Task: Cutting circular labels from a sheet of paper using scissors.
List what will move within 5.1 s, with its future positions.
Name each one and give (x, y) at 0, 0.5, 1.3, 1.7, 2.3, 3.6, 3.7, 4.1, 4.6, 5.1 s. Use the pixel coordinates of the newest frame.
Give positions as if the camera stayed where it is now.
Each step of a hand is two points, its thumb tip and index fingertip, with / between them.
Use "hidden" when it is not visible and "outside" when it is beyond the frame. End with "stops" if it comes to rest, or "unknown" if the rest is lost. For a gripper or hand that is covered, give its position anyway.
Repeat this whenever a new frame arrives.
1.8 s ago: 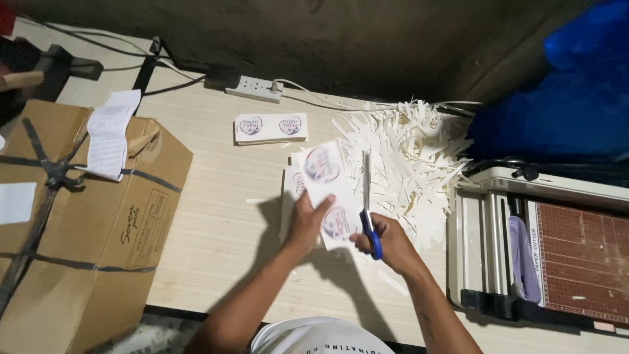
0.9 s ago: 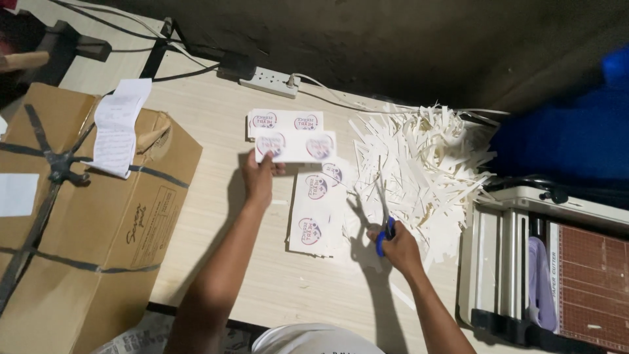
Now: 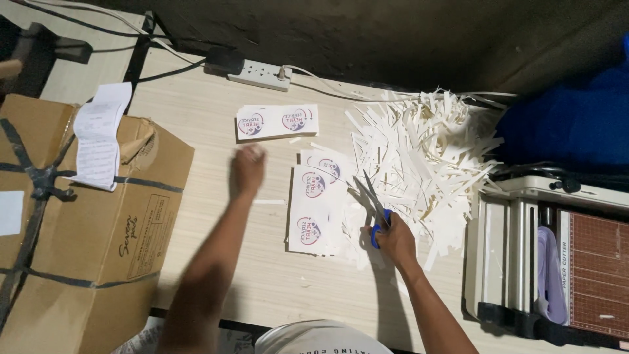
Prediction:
blue-handled scissors: (378, 208) (374, 207) (419, 216) (399, 207) (361, 235) (370, 228) (371, 225) (371, 224) (377, 222) (404, 205)
paper strip with two round labels: (310, 209) (306, 211) (347, 192) (327, 216) (299, 194) (314, 200) (313, 204) (314, 203) (313, 195) (354, 187)
left hand: (266, 152)/(256, 151) (297, 207)/(288, 193) (339, 205)/(333, 194) (353, 231)/(348, 218) (342, 197)/(339, 184) (355, 209)/(351, 198) (356, 211)/(354, 202) (356, 211)/(355, 203) (354, 209)/(352, 204) (353, 219)/(351, 207)
right hand: (365, 229)/(383, 229) (366, 229)/(381, 225) (404, 223)/(392, 222) (374, 225)/(380, 224) (344, 264)/(347, 258) (350, 249)/(356, 253) (351, 248)/(355, 251) (352, 245)/(358, 251) (357, 241)/(361, 245) (378, 226)/(382, 222)

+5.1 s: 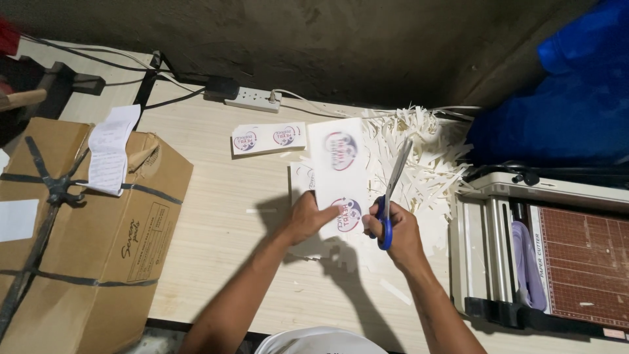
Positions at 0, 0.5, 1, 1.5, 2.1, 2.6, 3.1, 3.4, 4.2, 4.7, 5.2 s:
blue-handled scissors: (387, 197) (365, 212) (347, 221) (349, 220) (350, 220) (356, 214) (358, 212) (358, 212) (363, 202) (367, 199) (377, 189)
paper strip with two round labels: (339, 179) (327, 144) (322, 133) (325, 133) (326, 132) (340, 147) (338, 150) (338, 150) (342, 162) (345, 162) (352, 178)
left hand: (341, 210)/(340, 203) (328, 188)/(324, 183) (329, 178)/(324, 174) (331, 179)/(326, 174) (332, 178)/(328, 172) (340, 191)/(335, 188) (341, 193)/(337, 187) (342, 193)/(338, 187) (344, 203)/(341, 196) (346, 206)/(343, 202) (352, 220)/(349, 213)
right hand: (365, 217)/(369, 214) (346, 234)/(350, 231) (333, 245)/(337, 246) (334, 244)/(339, 245) (336, 241)/(341, 248) (340, 235)/(345, 240) (341, 232)/(346, 239) (341, 231)/(348, 240) (344, 216)/(348, 223) (347, 213)/(351, 220) (358, 200)/(353, 197)

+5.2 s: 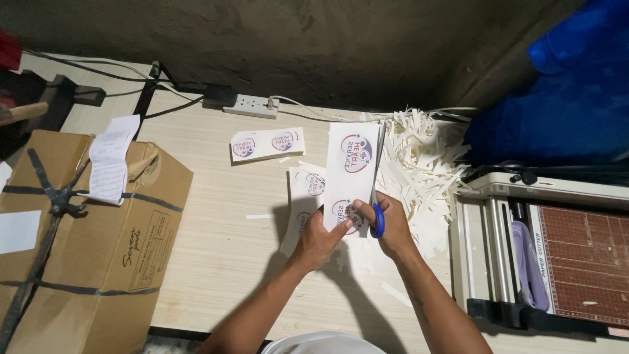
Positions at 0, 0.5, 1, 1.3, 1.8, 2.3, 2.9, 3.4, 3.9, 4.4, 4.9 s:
blue-handled scissors: (374, 190) (376, 190) (428, 181) (408, 194) (363, 214) (351, 229) (353, 230) (359, 219) (360, 219) (363, 220) (381, 210)
paper strip with two round labels: (350, 180) (351, 181) (357, 198) (342, 196) (299, 194) (294, 188) (298, 188) (310, 198) (311, 198) (305, 195) (347, 191)
left hand: (350, 222)/(348, 215) (351, 223)/(346, 213) (317, 211)/(318, 197) (329, 229)/(327, 207) (331, 204)/(328, 198) (328, 195)/(328, 188) (330, 194)/(331, 190) (338, 204)/(336, 195) (339, 205)/(337, 197) (339, 206)/(334, 197) (343, 218)/(343, 212)
right hand: (355, 202)/(351, 199) (356, 201)/(356, 204) (397, 202)/(400, 193) (380, 208)/(380, 203) (344, 237)/(347, 232) (336, 255)/(340, 253) (338, 251)/(344, 258) (341, 241)/(346, 246) (342, 240)/(349, 248) (347, 239)/(351, 245) (360, 231)/(361, 225)

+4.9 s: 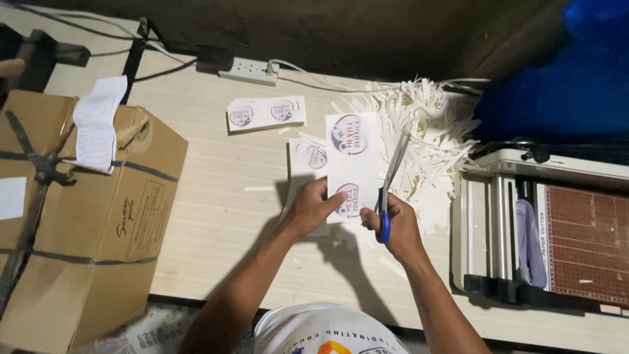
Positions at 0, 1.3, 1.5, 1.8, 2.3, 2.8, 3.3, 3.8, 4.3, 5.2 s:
blue-handled scissors: (385, 189) (362, 230) (362, 230) (363, 230) (364, 225) (366, 210) (370, 206) (374, 195) (376, 193) (381, 184)
paper strip with two round labels: (351, 168) (337, 146) (338, 146) (339, 145) (344, 148) (348, 149) (350, 148) (356, 154) (357, 158) (358, 170)
left hand: (346, 196)/(345, 189) (345, 186)/(339, 175) (346, 186)/(339, 174) (346, 187)/(339, 173) (349, 190)/(342, 176) (352, 191)/(346, 177) (355, 191)/(349, 178) (358, 199)/(353, 184) (357, 203)/(354, 191) (360, 211)/(358, 198)
right hand: (362, 210)/(364, 204) (349, 257)/(353, 254) (349, 257)/(352, 255) (353, 256)/(354, 258) (349, 250)/(354, 255) (350, 232)/(354, 236) (351, 227)/(357, 234) (355, 213)/(361, 220) (356, 209)/(360, 216) (360, 198)/(361, 202)

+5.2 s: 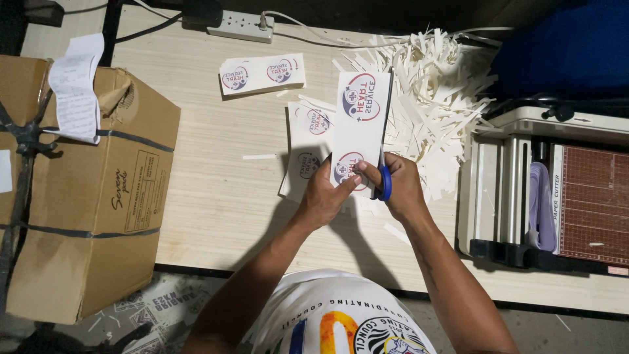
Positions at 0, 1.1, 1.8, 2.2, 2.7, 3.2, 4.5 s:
blue-handled scissors: (382, 148) (374, 169) (364, 176) (363, 176) (366, 175) stops
paper strip with two round labels: (358, 133) (261, 95) (257, 67) stops
left hand: (359, 178)/(357, 163) (243, 110)/(244, 105) (241, 74)/(243, 78) (281, 147)/(270, 138) (298, 198)/(278, 174) (293, 212)/(280, 176) (283, 192)/(278, 173)
right hand: (360, 163)/(361, 167) (358, 189)/(375, 190) (365, 202)/(375, 193) (367, 202)/(376, 195) (367, 198)/(378, 188) (367, 195)/(376, 182) (368, 191)/(378, 181)

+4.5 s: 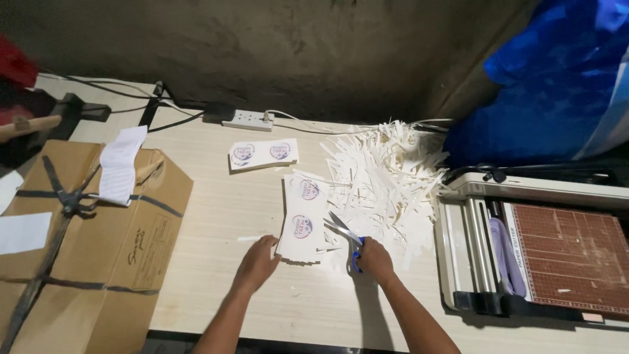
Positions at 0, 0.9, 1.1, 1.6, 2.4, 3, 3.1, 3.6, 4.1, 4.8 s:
blue-handled scissors: (353, 237) (353, 237) (352, 236) (353, 238) (368, 213) (340, 238) (335, 241) (461, 252) (352, 292) (336, 243)
paper strip with two round labels: (304, 219) (305, 217) (306, 217) (303, 207) (311, 211) (280, 194) (272, 194) (266, 198) (282, 197) (285, 197)
left hand: (280, 256)/(275, 239) (300, 225)/(285, 207) (297, 221)/(283, 204) (292, 217)/(290, 211) (329, 234)/(329, 227) (312, 203)/(311, 203) (308, 201)/(305, 196) (298, 201)/(294, 194) (313, 204)/(311, 202) (321, 206)/(319, 202)
right hand: (357, 256)/(365, 246) (355, 257)/(364, 248) (358, 259)/(365, 247) (358, 261)/(364, 250) (346, 231)/(351, 229) (324, 263)/(328, 259) (320, 266)/(325, 261) (444, 254)/(442, 254) (347, 327)/(357, 321) (321, 267)/(327, 264)

